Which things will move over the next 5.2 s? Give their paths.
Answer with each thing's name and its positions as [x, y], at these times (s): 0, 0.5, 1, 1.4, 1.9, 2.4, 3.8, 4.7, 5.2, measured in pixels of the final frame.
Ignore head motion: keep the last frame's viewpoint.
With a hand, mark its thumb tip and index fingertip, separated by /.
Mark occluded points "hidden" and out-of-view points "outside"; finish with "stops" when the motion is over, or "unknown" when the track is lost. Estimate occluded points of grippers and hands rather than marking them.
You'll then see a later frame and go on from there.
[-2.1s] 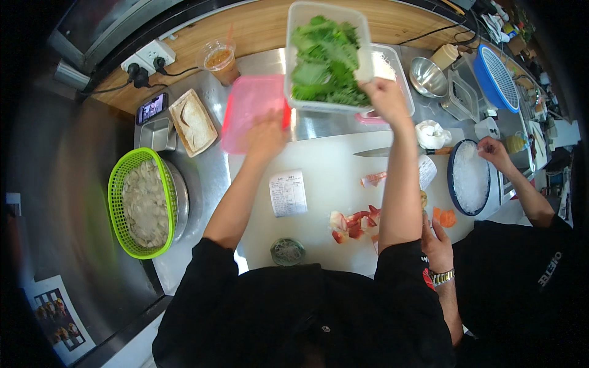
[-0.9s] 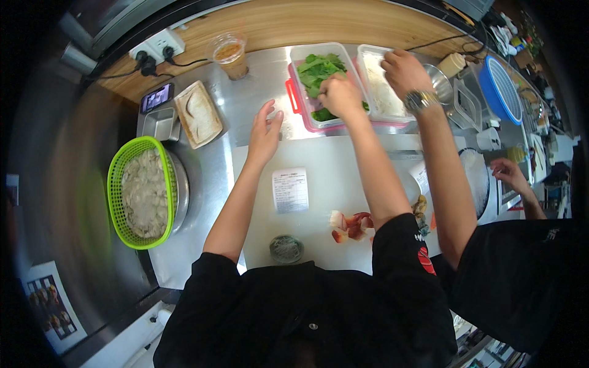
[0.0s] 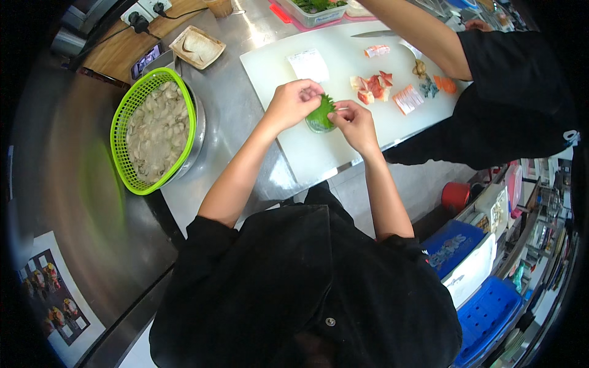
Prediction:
green shiso leaf: [320, 111] [327, 114] [327, 129] [327, 129] [327, 129] [327, 129] [327, 129] [327, 129] [358, 148]
small glass bowl: [321, 120] [321, 120] [321, 120] [321, 120] [321, 120] [321, 120] [321, 120] [331, 135] [359, 153]
white printed order slip: [308, 66] [308, 66] [308, 66] [308, 66] [308, 66] [308, 66] [308, 66] [308, 66] [352, 88]
left hand: [318, 99]/[320, 94] [317, 119]/[320, 113] [296, 93]/[299, 76] [170, 80]/[169, 73] [151, 93]/[149, 87] [98, 43]/[92, 42] unknown
right hand: [331, 114]/[334, 108] [340, 116]/[349, 107] [345, 253]/[345, 252] [356, 259]/[352, 261] [295, 148]/[293, 144] [218, 130]/[222, 114] [344, 79]/[347, 70] [329, 148]/[336, 103] [343, 165]/[365, 113]

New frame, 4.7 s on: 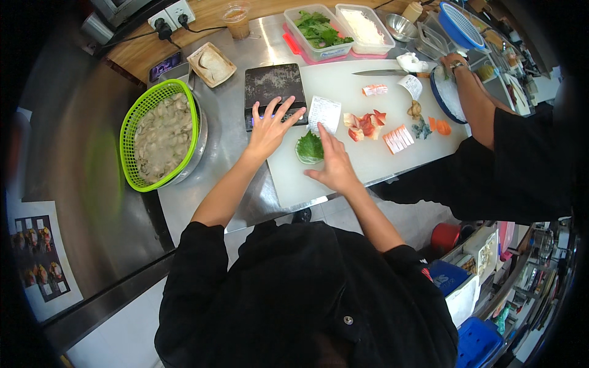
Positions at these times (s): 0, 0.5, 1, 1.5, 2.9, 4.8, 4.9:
green shiso leaf: [310, 146] [331, 164] [304, 100] [279, 80] [306, 139] hidden hidden
small glass bowl: [310, 151] [329, 167] [297, 100] [276, 82] [307, 141] hidden hidden
white printed order slip: [324, 115] [340, 112] [246, 99] [246, 110] [249, 198] hidden hidden
left hand: [283, 122]/[302, 109] [333, 124]/[341, 94] [242, 101]/[249, 99] [245, 112]/[257, 104] [335, 250]/[349, 247] [520, 145]/[520, 143] [520, 141]/[519, 139]
right hand: [312, 166]/[322, 125] [321, 183]/[346, 136] [306, 127]/[320, 71] [290, 101]/[312, 64] [300, 325]/[304, 322] [568, 148]/[568, 147] [560, 149]/[560, 148]

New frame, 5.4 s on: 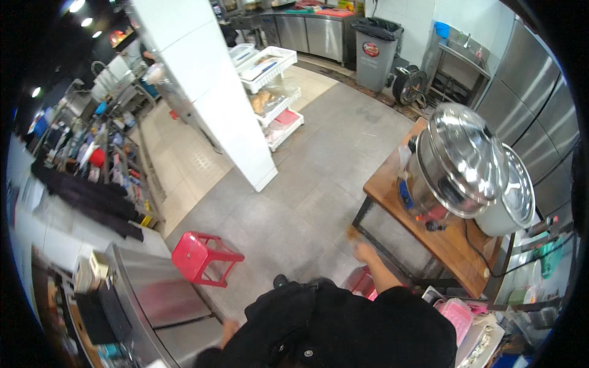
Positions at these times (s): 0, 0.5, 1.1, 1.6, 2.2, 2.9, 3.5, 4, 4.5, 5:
left hand: [241, 314]/[239, 316] [282, 113]/[278, 115] [412, 69]/[406, 72] [456, 107]/[452, 107] [548, 185]/[548, 186] [557, 224]/[557, 226] unknown
right hand: [354, 250]/[356, 247] [362, 199]/[359, 201] [400, 136]/[401, 137] [501, 145]/[502, 149] [500, 207]/[498, 207] unknown

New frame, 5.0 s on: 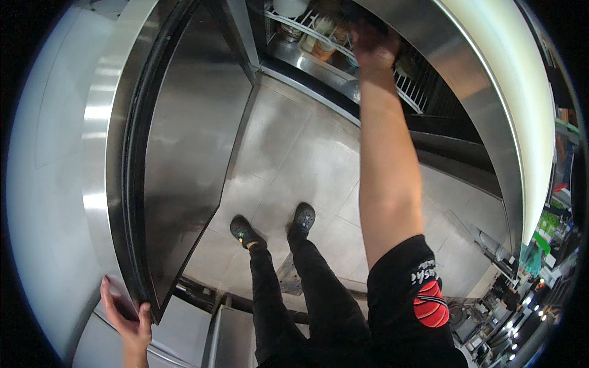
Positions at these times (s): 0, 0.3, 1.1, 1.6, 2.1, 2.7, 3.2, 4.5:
stainless steel fridge door: [175, 152] [175, 143] [241, 139] hidden hidden hidden hidden hidden
long black tray of small tubs: [368, 18] [340, 72] [386, 223] [470, 24] outside [462, 2] [462, 2] hidden
black-handled knife: [559, 183] [559, 183] [559, 183] [559, 183] [547, 172] [532, 159] [528, 120] hidden
left hand: [144, 304]/[102, 279] [145, 296]/[105, 270] [312, 230]/[281, 191] unknown
right hand: [393, 22]/[377, 12] [355, 99]/[343, 98] [447, 357]/[448, 343] unknown

